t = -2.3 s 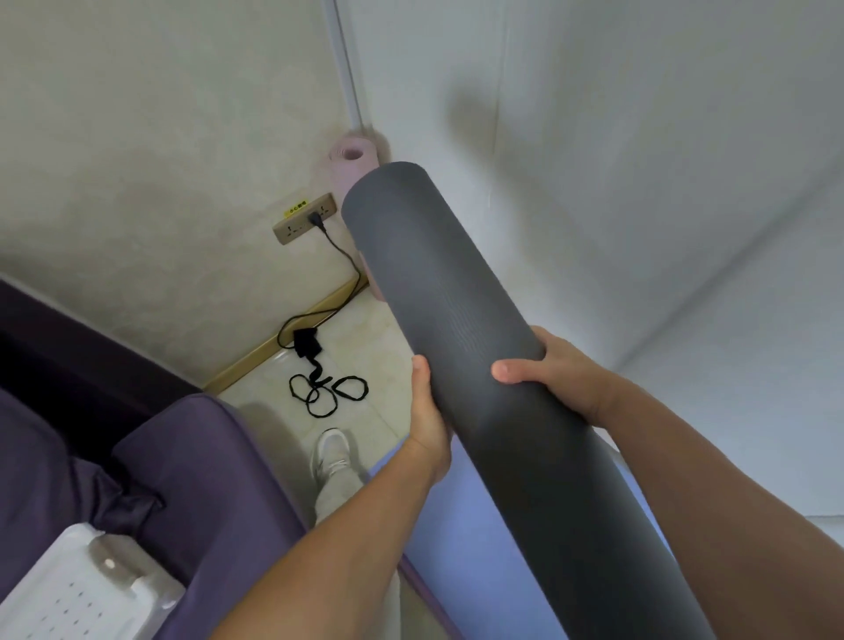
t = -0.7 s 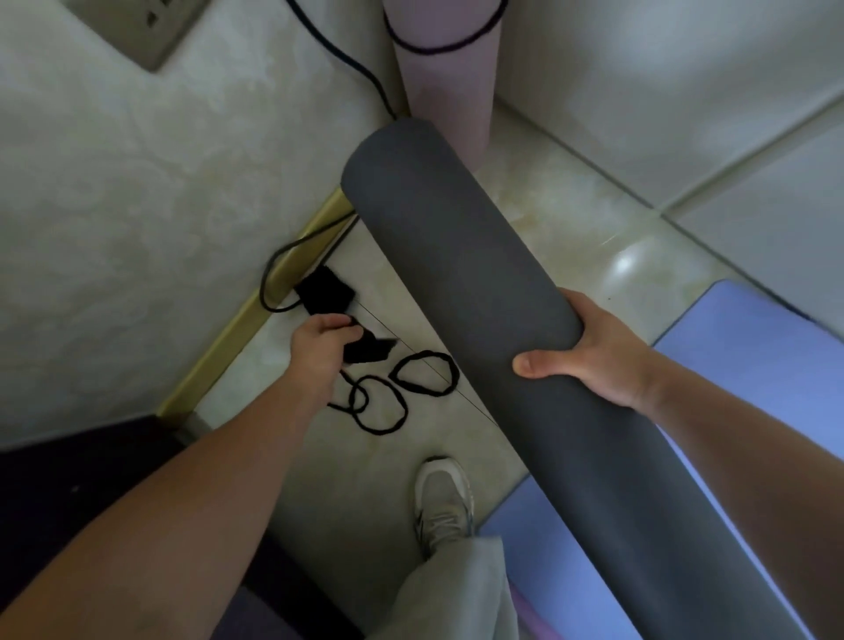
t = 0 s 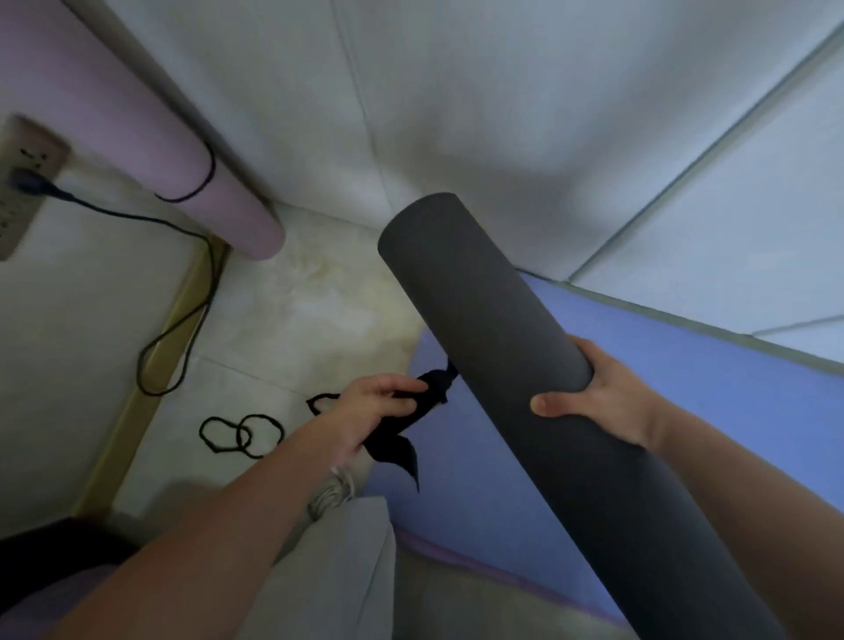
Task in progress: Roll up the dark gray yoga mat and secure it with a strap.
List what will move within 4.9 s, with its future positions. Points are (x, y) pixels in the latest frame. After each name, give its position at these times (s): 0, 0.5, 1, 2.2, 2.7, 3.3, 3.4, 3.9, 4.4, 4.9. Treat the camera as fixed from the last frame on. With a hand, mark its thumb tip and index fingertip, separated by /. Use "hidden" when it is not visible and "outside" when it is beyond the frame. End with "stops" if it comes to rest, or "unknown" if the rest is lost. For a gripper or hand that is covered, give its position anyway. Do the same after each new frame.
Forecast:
dark gray yoga mat: (567, 429) (735, 531) (664, 481) (597, 436) (590, 440) (590, 429) (588, 419) (620, 439) (616, 446) (633, 439)
black strap: (402, 420) (565, 449) (596, 464) (593, 461) (560, 438) (484, 423) (473, 430) (587, 448) (652, 390) (682, 404)
left hand: (413, 411)/(424, 390) (533, 420)/(536, 409) (592, 460)/(604, 458) (591, 452)/(503, 382) (579, 435)/(505, 390) (506, 430)/(522, 421) (480, 422)/(502, 418) (547, 440)/(558, 435) (608, 373)/(551, 376) (693, 436)/(558, 356)
right hand: (534, 408)/(547, 340) (711, 499)/(705, 421) (648, 450)/(666, 387) (579, 384)/(595, 342) (572, 371)/(586, 333) (586, 358)/(590, 332) (583, 358)/(593, 329) (595, 364)/(616, 330) (590, 387)/(605, 342) (616, 383)/(616, 325)

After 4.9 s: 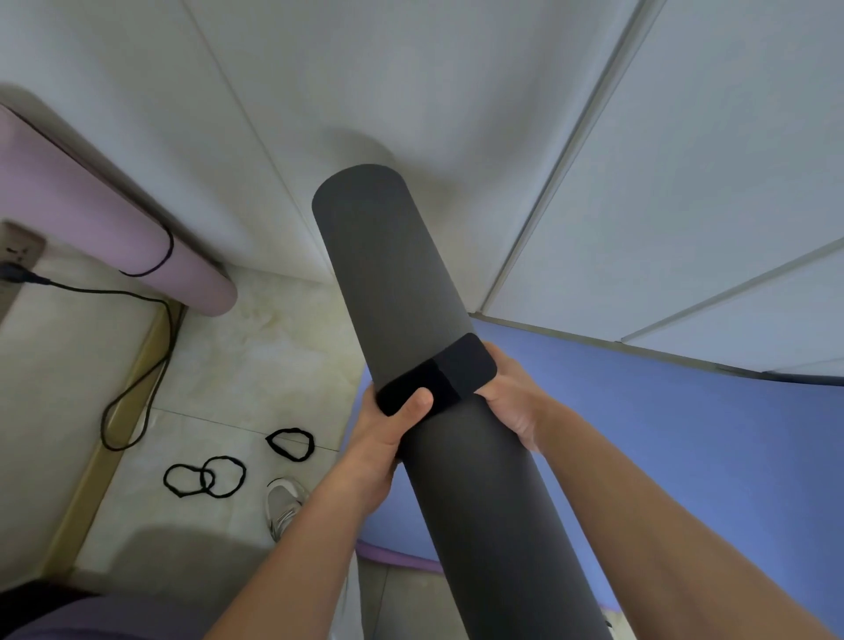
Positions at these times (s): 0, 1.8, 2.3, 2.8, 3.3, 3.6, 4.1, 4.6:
dark gray yoga mat: (451, 409) hidden (356, 392) (348, 387) (350, 409) (358, 412) (356, 410) (381, 399)
black strap: (433, 379) hidden (327, 370) (341, 358) (346, 402) (358, 412) (354, 394) (362, 378)

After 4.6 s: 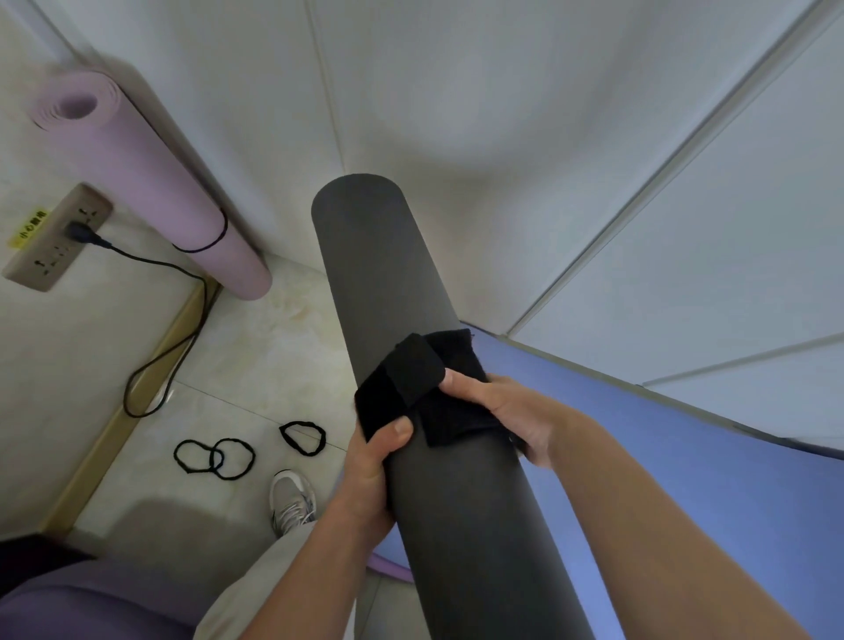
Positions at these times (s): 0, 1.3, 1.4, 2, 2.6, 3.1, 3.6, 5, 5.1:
dark gray yoga mat: (438, 409) (428, 387) (428, 387) (456, 422) (466, 435) (466, 456) (457, 467) (367, 364) (349, 353)
black strap: (422, 387) (424, 366) (451, 356) (460, 429) (448, 439) (444, 454) (432, 465) (390, 414) (391, 411)
left hand: (419, 425)/(415, 398) (467, 354)/(460, 346) (475, 358)/(465, 351) (452, 404)/(456, 407) (448, 364)/(444, 368) (450, 358)/(442, 359) (447, 363)/(440, 366) (401, 406)/(346, 359) (394, 409)/(339, 359)
right hand: (423, 380)/(441, 388) (438, 392)/(463, 348) (442, 391)/(463, 344) (445, 440)/(470, 360) (446, 455)/(451, 338) (449, 402)/(429, 397) (435, 391)/(433, 433) (406, 383)/(404, 347) (409, 378)/(407, 338)

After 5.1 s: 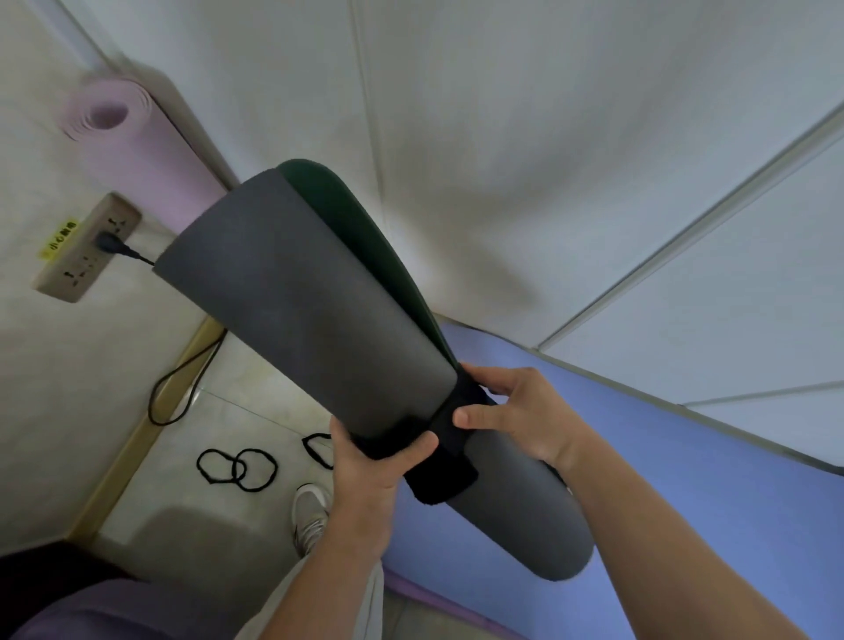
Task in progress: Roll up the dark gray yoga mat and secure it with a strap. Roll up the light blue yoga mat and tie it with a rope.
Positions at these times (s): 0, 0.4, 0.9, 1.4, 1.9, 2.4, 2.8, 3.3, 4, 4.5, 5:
dark gray yoga mat: (389, 383) (432, 368) (372, 382) (376, 363) (377, 352) (318, 267) (321, 236) (326, 222) (329, 290) stops
black strap: (435, 449) (402, 450) (373, 429) (344, 408) (335, 396) (272, 304) (279, 271) (285, 266) (274, 260) stops
left hand: (439, 449)/(377, 388) (391, 435)/(358, 364) (255, 314)/(313, 318) (281, 300)/(271, 280) (253, 290)/(252, 289) (159, 163)/(161, 167) (165, 114)/(155, 154) (172, 101)/(193, 156) (255, 214)/(282, 236) outside unknown
right hand: (454, 413)/(450, 367) (447, 424)/(432, 407) (376, 341)/(367, 340) (317, 318)/(338, 318) (307, 294)/(322, 294) (203, 164)/(233, 162) (200, 121)/(233, 128) (211, 105)/(267, 132) (315, 226)/(321, 251) outside unknown

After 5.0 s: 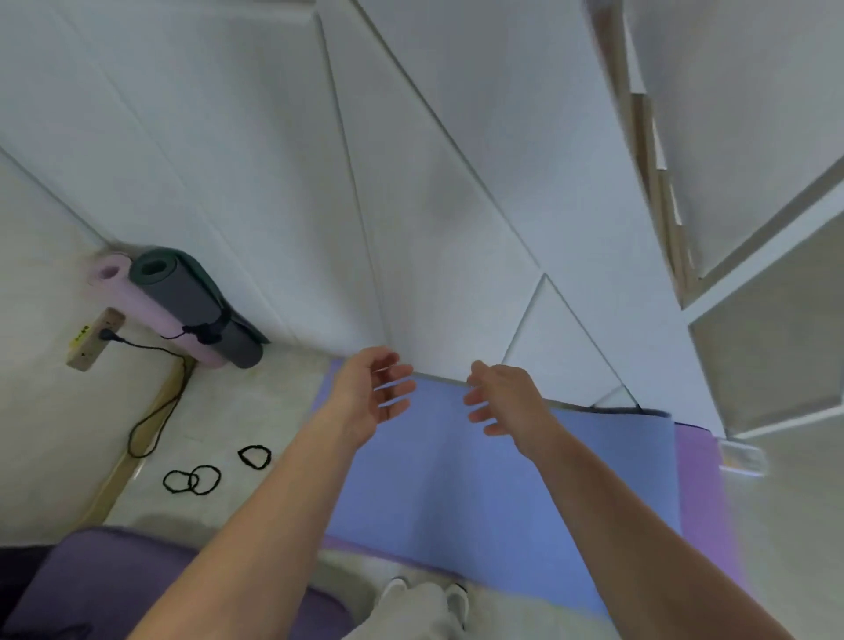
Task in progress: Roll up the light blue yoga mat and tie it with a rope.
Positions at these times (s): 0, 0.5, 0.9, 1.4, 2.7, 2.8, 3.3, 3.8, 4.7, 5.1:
light blue yoga mat: (494, 488) (494, 488) (494, 488) (494, 488) (709, 496) (717, 489) outside outside hidden hidden
left hand: (388, 353)/(401, 361) (593, 440)/(604, 449) (759, 501)/(759, 504) (685, 505)/(687, 505) (754, 436)/(732, 432) (760, 418)/(730, 411) outside/(809, 344) outside unknown
right hand: (474, 370)/(468, 389) (646, 489)/(632, 503) (775, 557)/(770, 563) (702, 563)/(704, 571) (758, 519)/(765, 495) (783, 510)/(784, 484) outside outside unknown

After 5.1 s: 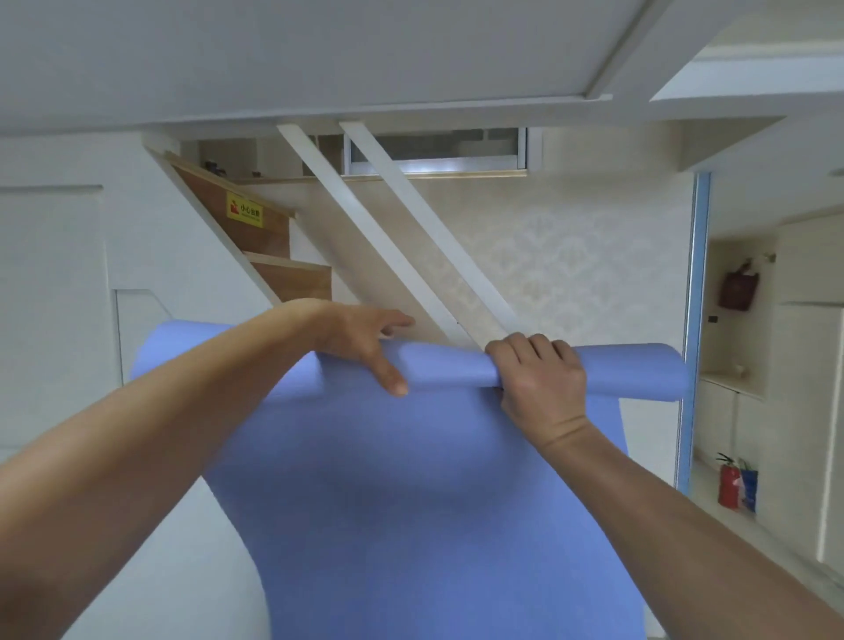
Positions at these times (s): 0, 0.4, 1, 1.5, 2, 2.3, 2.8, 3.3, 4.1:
light blue yoga mat: (429, 455) outside outside outside outside outside (431, 463) (419, 629) outside
left hand: (404, 397)/(412, 336) (407, 592)/(407, 545) outside outside outside (348, 597)/(360, 566) (343, 361)/(353, 335) (342, 545)/(347, 511) outside
right hand: (530, 372)/(507, 359) (498, 630)/(487, 528) outside outside outside (515, 620)/(499, 571) (512, 366)/(492, 338) (504, 524)/(487, 493) outside

